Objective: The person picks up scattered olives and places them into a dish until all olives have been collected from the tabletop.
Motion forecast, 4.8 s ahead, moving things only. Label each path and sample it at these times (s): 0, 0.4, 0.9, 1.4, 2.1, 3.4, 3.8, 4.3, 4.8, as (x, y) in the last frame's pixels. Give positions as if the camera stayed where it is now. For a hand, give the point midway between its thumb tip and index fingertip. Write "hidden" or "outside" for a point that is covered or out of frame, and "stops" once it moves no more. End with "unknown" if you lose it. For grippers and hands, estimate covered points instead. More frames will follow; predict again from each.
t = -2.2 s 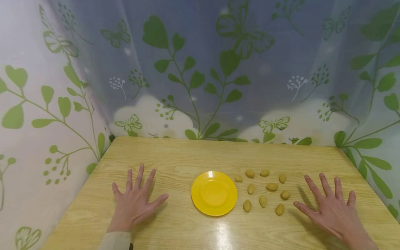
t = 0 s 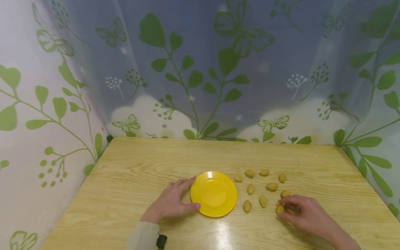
yellow-green olive: (280, 210) (279, 210) (279, 209) (274, 205) (262, 198) (233, 195) (223, 198) (216, 200) (214, 202)
right hand: (275, 205) (273, 206) (272, 206) (267, 202) (257, 195) (228, 191) (220, 194) (214, 197) (212, 200)

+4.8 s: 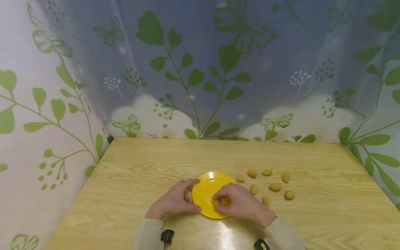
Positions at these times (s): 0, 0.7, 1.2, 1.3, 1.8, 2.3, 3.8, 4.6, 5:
right hand: (213, 201) (213, 200) (219, 196) (221, 196) (234, 192) (253, 189) (285, 190) (282, 192) (281, 194)

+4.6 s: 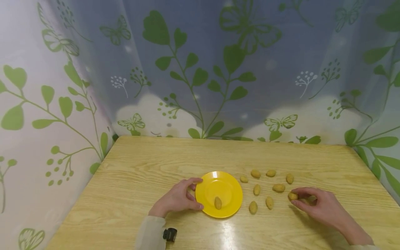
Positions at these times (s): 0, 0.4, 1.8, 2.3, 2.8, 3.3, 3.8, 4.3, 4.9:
yellow-green olive: (292, 197) (292, 197) (276, 193) (260, 189) (245, 186) (234, 184) (222, 185) (212, 185) (208, 187)
right hand: (286, 193) (285, 195) (271, 191) (257, 188) (244, 184) (232, 183) (219, 184) (211, 183) (207, 186)

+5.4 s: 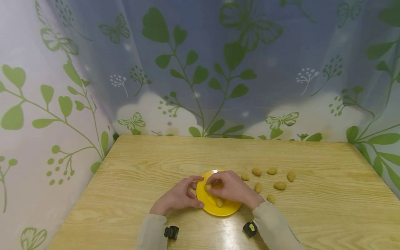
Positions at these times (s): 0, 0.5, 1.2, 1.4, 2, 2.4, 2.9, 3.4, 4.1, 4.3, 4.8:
right hand: (207, 186) (208, 185) (220, 182) (226, 181) (243, 181) (257, 185) (270, 185) (278, 186) (280, 182) stops

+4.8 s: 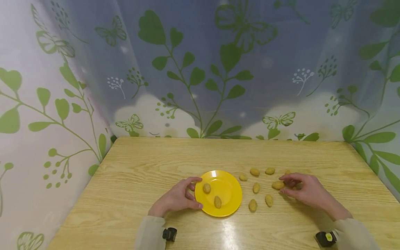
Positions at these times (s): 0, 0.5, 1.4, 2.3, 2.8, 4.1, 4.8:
yellow-green olive: (278, 185) (278, 185) (278, 186) (263, 184) (251, 183) (227, 188) (215, 192)
right hand: (276, 182) (275, 183) (275, 184) (262, 181) (250, 181) (227, 185) (216, 189)

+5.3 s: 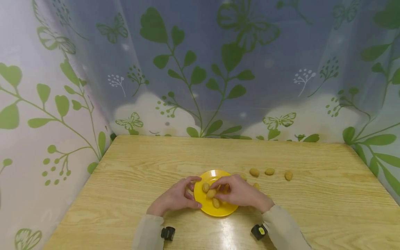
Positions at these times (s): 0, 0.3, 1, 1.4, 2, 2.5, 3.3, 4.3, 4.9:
right hand: (212, 190) (212, 190) (220, 185) (232, 182) (245, 186) (249, 193) (251, 200) (249, 202) (249, 203)

